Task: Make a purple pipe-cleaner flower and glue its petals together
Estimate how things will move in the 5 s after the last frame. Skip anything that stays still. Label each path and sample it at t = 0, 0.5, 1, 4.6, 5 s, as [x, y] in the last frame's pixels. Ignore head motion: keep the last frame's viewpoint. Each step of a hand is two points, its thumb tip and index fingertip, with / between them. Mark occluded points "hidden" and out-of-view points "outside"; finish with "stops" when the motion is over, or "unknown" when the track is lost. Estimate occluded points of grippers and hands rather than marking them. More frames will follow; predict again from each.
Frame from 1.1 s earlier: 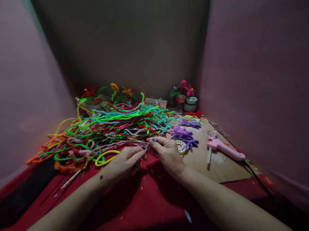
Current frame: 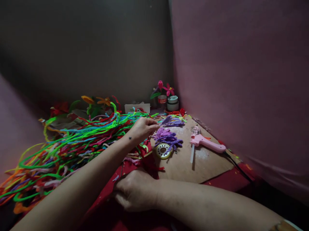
bunch of lavender pipe-cleaner petals: [175, 123] [175, 123] [175, 123] [175, 130] [175, 127]
left hand: [161, 127]/[159, 132] [161, 133]/[155, 139] [158, 134]/[153, 141] [166, 129]/[173, 127] [169, 125]/[171, 125]

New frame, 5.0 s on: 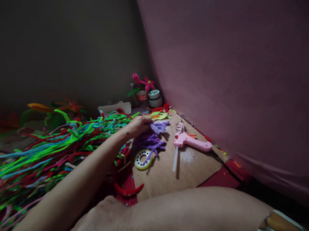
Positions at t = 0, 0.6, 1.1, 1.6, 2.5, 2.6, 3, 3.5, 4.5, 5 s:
bunch of lavender pipe-cleaner petals: [159, 127] [147, 139] [156, 150] [157, 157] [159, 156] [159, 156] [159, 156] [159, 156] [161, 155] [162, 157]
dark purple pipe-cleaner petal: [165, 123] [165, 123] [165, 123] [165, 123] [159, 114] [157, 116] [145, 138] [138, 131] hidden hidden
left hand: [150, 127]/[154, 126] [142, 144]/[134, 151] [152, 156]/[146, 166] [148, 152]/[145, 163] [151, 119]/[149, 122] [150, 126]/[145, 129] [143, 145]/[133, 150] [139, 136]/[139, 145] [155, 155]/[150, 156] [153, 162]/[152, 163]

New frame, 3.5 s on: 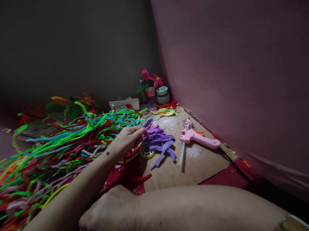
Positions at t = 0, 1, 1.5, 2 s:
left hand: [148, 129]/[147, 138] [162, 148]/[157, 149] [160, 155]/[159, 155] [162, 158]/[160, 150]

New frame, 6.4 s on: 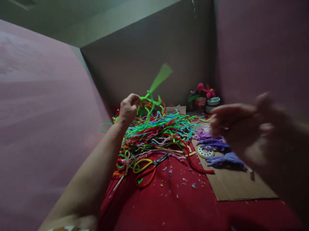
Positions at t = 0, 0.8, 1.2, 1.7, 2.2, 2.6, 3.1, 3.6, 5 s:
pair of bright green pipe cleaners: [151, 96] [172, 115] [175, 128] [178, 143] [181, 146] [177, 142] [182, 145] [182, 141] [177, 150]
left hand: [143, 106]/[145, 105] [162, 123]/[163, 124] [167, 137]/[167, 142] [168, 158]/[174, 156] [170, 159]/[174, 153] [167, 154]/[166, 160] [169, 157]/[169, 164] [164, 160]/[168, 161] [176, 151]/[174, 153]
right hand: [236, 106]/[210, 119] [175, 124]/[178, 121] [181, 121]/[178, 123] [188, 123]/[189, 122] [201, 117]/[204, 114] [214, 115]/[220, 113] [220, 115]/[227, 112] [219, 114]/[222, 113] [180, 147]/[177, 150]

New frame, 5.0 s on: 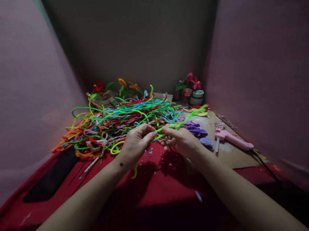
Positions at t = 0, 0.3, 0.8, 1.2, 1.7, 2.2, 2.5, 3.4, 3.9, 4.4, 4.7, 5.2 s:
pair of bright green pipe cleaners: [160, 132] [160, 130] [160, 132] [159, 130] [160, 134] [161, 133] [159, 134] [160, 135] [161, 136] [161, 129] [152, 129] [147, 132]
left hand: [159, 133]/[157, 134] [156, 131]/[154, 135] [155, 132]/[153, 135] [157, 134]/[158, 133] [164, 140]/[168, 141] [162, 133]/[164, 142] [159, 134]/[160, 140] [161, 137]/[163, 142] [163, 140]/[161, 149] [161, 138]/[164, 137] [154, 135]/[155, 135] [149, 130]/[149, 134]
right hand: [163, 128]/[160, 132] [164, 135]/[162, 134] [164, 131]/[162, 132] [166, 129]/[168, 129] [163, 131]/[163, 134] [161, 133]/[165, 133] [182, 116]/[184, 117] [163, 135]/[157, 137] [162, 135]/[164, 140] [162, 129]/[161, 133] [158, 132]/[158, 139] [151, 135]/[141, 138]

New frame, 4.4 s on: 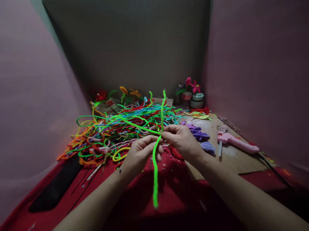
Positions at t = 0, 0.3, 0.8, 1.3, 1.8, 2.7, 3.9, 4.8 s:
pair of bright green pipe cleaners: [160, 135] [152, 135] [147, 138] [147, 140] [148, 143] [140, 142] [140, 141] [145, 140]
left hand: [161, 144]/[164, 143] [154, 141]/[156, 141] [149, 136]/[149, 140] [146, 136]/[145, 141] [147, 139]/[145, 147] [126, 123]/[128, 126] [135, 127]/[135, 130] [126, 123]/[131, 121]
right hand: [162, 135]/[161, 139] [158, 138]/[159, 145] [151, 141]/[142, 144] [146, 149]/[137, 130] [150, 152]/[138, 140] [141, 146]/[140, 154] [140, 144]/[142, 149] [148, 143]/[145, 145]

